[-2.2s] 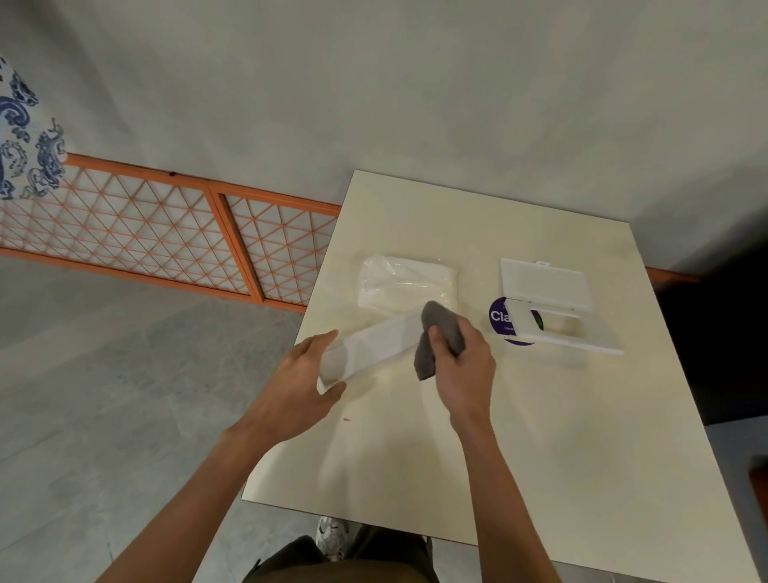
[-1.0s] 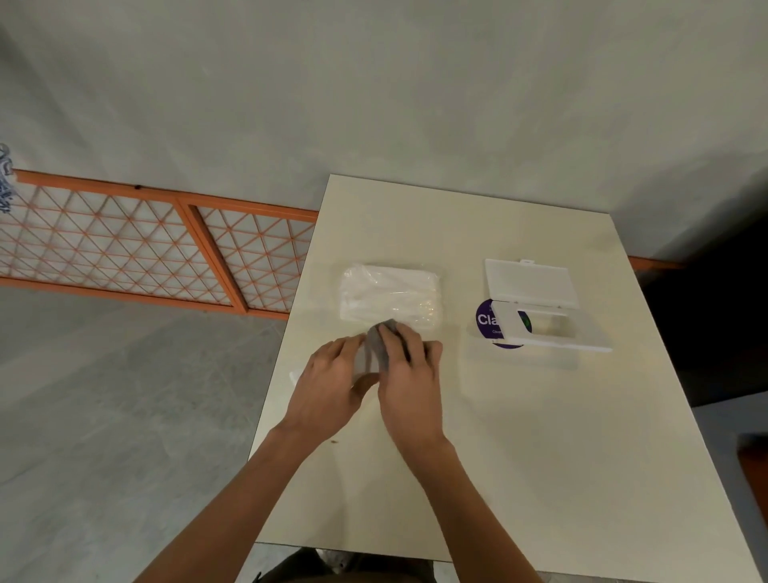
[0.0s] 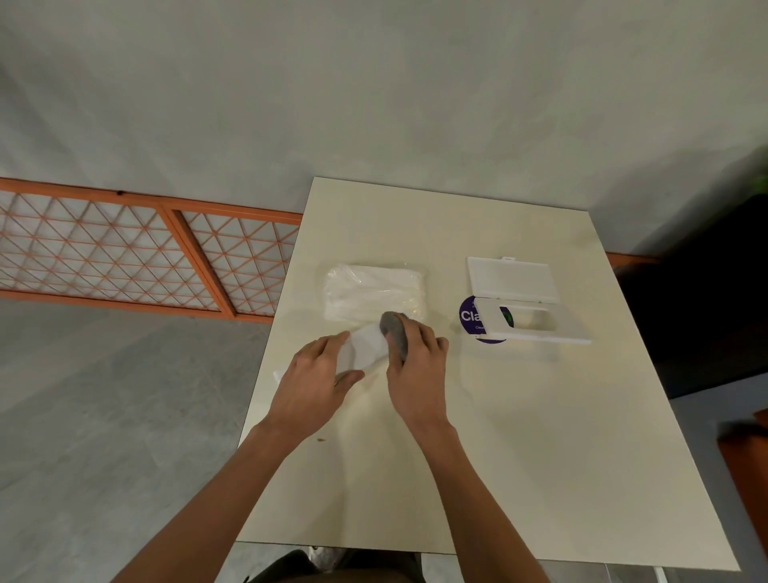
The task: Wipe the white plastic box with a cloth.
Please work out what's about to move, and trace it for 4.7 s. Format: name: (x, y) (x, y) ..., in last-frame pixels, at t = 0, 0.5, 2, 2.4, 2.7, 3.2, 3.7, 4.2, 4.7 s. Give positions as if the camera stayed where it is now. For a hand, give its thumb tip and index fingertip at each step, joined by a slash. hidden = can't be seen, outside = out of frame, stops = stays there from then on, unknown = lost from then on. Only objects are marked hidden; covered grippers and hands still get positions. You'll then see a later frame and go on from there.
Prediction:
white plastic box: (358, 351) (371, 344) (424, 355) (413, 357) (400, 362) (388, 371) (415, 357) (407, 359) (450, 335)
grey cloth: (394, 333) (425, 343) (489, 349) (448, 338) (420, 345) (406, 351) (439, 336) (426, 342) (407, 359)
left hand: (360, 370)/(343, 331) (387, 361)/(360, 309) (413, 384)/(393, 336) (421, 384)/(402, 329) (413, 386)/(405, 332) (407, 389)/(404, 335) (421, 382)/(404, 333) (418, 384)/(406, 334) (411, 388)/(406, 336)
right hand: (400, 339)/(393, 320) (432, 329)/(425, 331) (499, 333)/(490, 325) (453, 339)/(454, 318) (423, 348)/(418, 324) (425, 381)/(408, 337) (457, 362)/(440, 327) (446, 372)/(429, 330) (428, 385)/(416, 342)

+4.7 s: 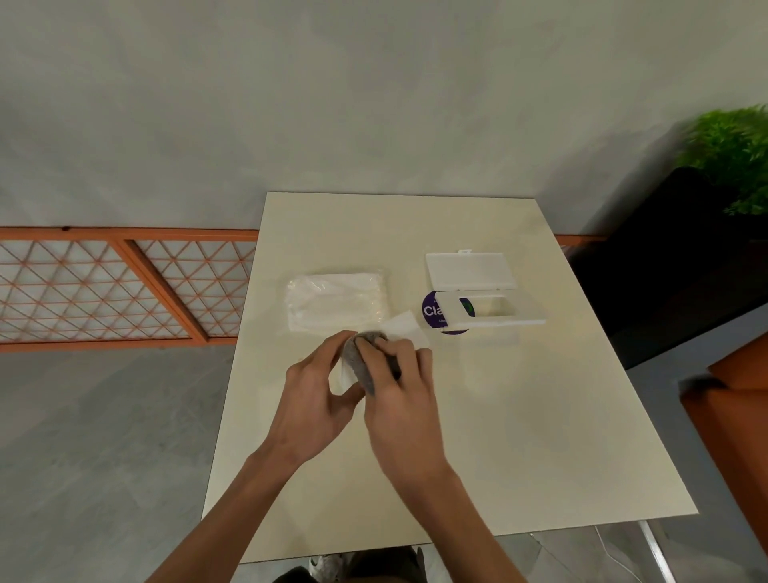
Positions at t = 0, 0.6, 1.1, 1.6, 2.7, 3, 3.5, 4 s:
white plastic box: (402, 331) (379, 350) (383, 347) (396, 339) (372, 365) (390, 362) stops
grey cloth: (364, 358) (409, 328) (427, 327) (458, 355) (414, 350) (454, 342) (446, 349) (449, 371)
left hand: (371, 386)/(360, 337) (381, 376)/(357, 334) (379, 375)/(355, 331) (415, 358)/(388, 299) (364, 371)/(341, 331) (366, 371)/(340, 331) (361, 377)/(338, 333) (360, 380)/(337, 335)
right hand: (387, 381)/(370, 341) (425, 350)/(412, 313) (427, 327)/(423, 317) (463, 336)/(458, 330) (424, 356)/(407, 339) (462, 348)/(444, 336) (453, 356)/(440, 344) (461, 362)/(453, 363)

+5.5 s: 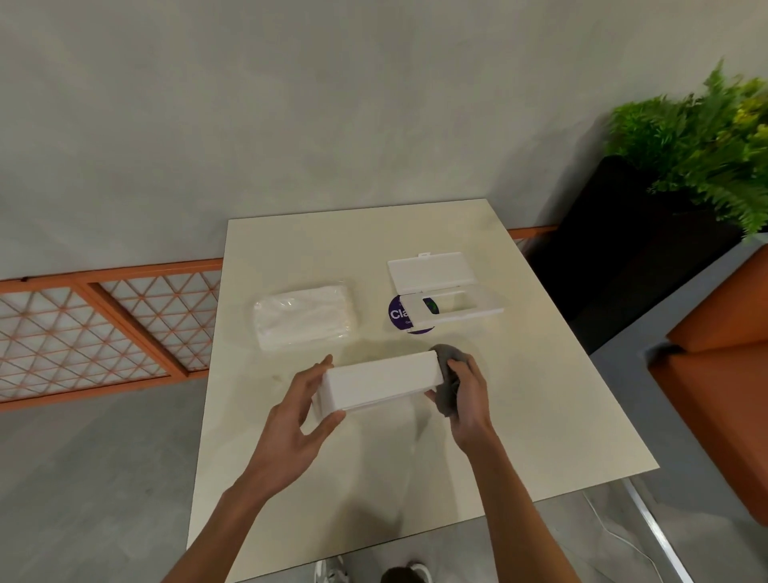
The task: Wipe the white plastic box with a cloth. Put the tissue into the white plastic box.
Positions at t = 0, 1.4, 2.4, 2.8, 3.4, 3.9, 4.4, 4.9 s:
white plastic box: (380, 382) (458, 402) (452, 406) stops
grey cloth: (448, 377) (555, 391) (549, 412) stops
clear plastic tissue pack: (304, 317) (304, 317) (304, 317) (304, 317) (302, 312) (307, 354) (329, 429) (334, 445)
left hand: (343, 415)/(330, 366) (435, 450)/(420, 447) (330, 378)/(323, 375) (278, 333)/(250, 338) (260, 301)/(249, 302) (280, 334)/(249, 343) (322, 438)/(288, 406) (330, 451)/(285, 416)
right hand: (449, 367)/(441, 359) (558, 392)/(559, 384) (438, 339)/(436, 330) (350, 294)/(355, 282) (339, 305)/(351, 294) (340, 374)/(360, 337) (355, 479)/(374, 439) (349, 499)/(376, 470)

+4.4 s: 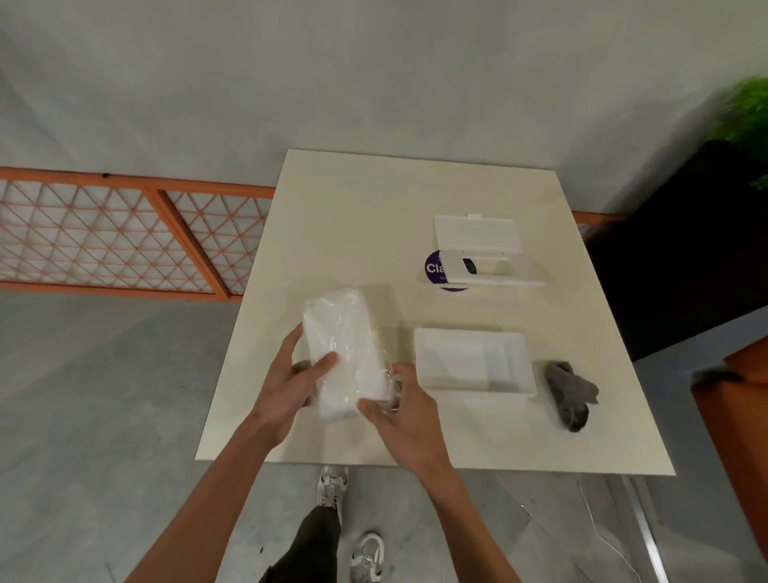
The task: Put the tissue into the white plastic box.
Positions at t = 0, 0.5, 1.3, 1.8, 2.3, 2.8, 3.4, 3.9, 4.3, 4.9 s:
clear plastic tissue pack: (346, 352) (348, 370) (341, 358) (342, 375) (348, 378) (344, 379) (339, 375) (341, 374) (344, 370) (346, 367)
left hand: (338, 355)/(312, 322) (343, 372)/(308, 334) (324, 408)/(332, 365) (326, 408)/(334, 368) (322, 412)/(327, 381) (336, 456)/(327, 424) (333, 427)/(327, 413) (296, 436)/(316, 429) (303, 429)/(318, 421) (326, 440)/(328, 425)
right hand: (361, 399)/(386, 370) (352, 417)/(382, 401) (350, 381)/(346, 376) (350, 452)/(349, 454) (378, 534)/(363, 505) (365, 451)/(370, 430) (363, 408)/(361, 405) (345, 434)/(350, 409) (374, 426)/(373, 410) (375, 444)/(369, 416)

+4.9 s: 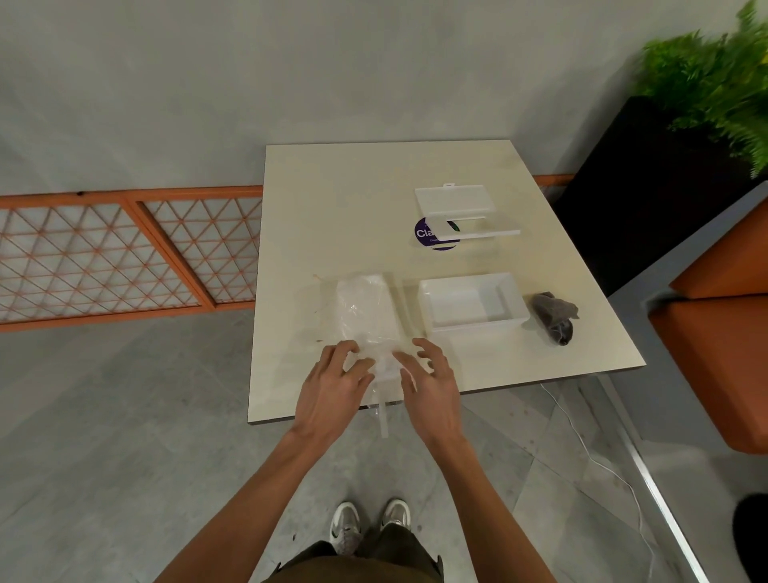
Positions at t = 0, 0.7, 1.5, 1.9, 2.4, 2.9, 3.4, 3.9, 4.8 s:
stack of white tissues: hidden hidden (378, 388) (387, 407) (418, 475) (451, 437) (491, 345) (481, 289) (475, 302)
left hand: (366, 379)/(366, 366) (353, 363)/(360, 356) (364, 376)/(378, 388) (379, 407)/(378, 401) (394, 440)/(405, 438) (429, 411)/(414, 398) (443, 338)/(440, 335) (436, 286)/(434, 290) (440, 296)/(437, 283)
right hand: (407, 377)/(398, 354) (379, 366)/(379, 353) (389, 414)/(385, 404) (417, 408)/(422, 394) (423, 451)/(417, 441) (485, 452)/(484, 428) (531, 334)/(538, 312) (520, 290)/(521, 253) (520, 297)/(501, 276)

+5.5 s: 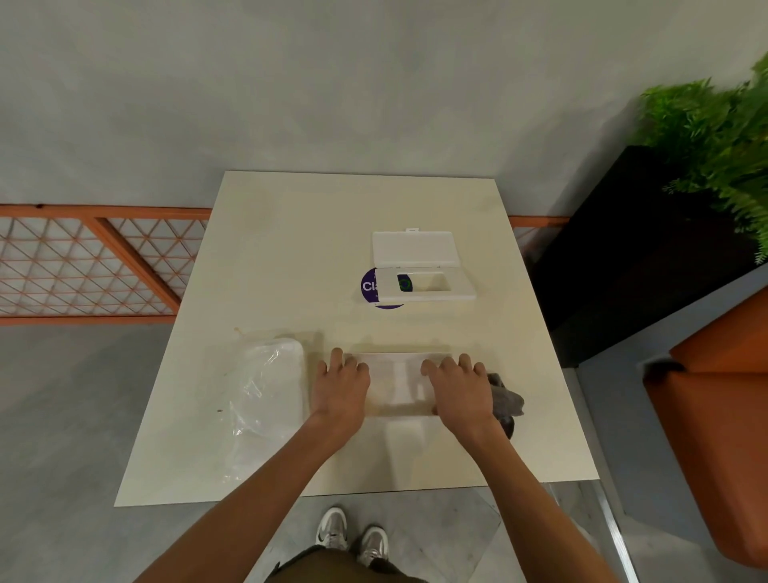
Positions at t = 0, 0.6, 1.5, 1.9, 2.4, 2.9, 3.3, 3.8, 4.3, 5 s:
clear plastic tissue pack: (266, 397) (266, 397) (274, 403) (273, 404) (273, 401) (269, 400) (255, 417) stops
stack of white tissues: (397, 388) (384, 396) (384, 396) (384, 396) (384, 396) (384, 396) (384, 396) (384, 396) (384, 396) hidden
stack of white tissues: hidden hidden hidden hidden hidden hidden (250, 483) (256, 518) outside (368, 424)
left hand: (342, 396)/(353, 368) (344, 394)/(343, 375) (237, 530)/(230, 517) (238, 494)/(246, 473) (247, 487)/(250, 473) (233, 474)/(238, 476) (226, 493)/(212, 489) (256, 523)/(269, 514) outside/(230, 572) (319, 415)/(323, 399)
right hand: (447, 397)/(428, 364) (406, 390)/(406, 379) (263, 514)/(265, 495) (292, 501)/(268, 464) (279, 473)/(292, 459) (278, 479)/(285, 460) (288, 490)/(280, 481) outside/(261, 565) (279, 537)/(296, 483) (424, 426)/(434, 375)

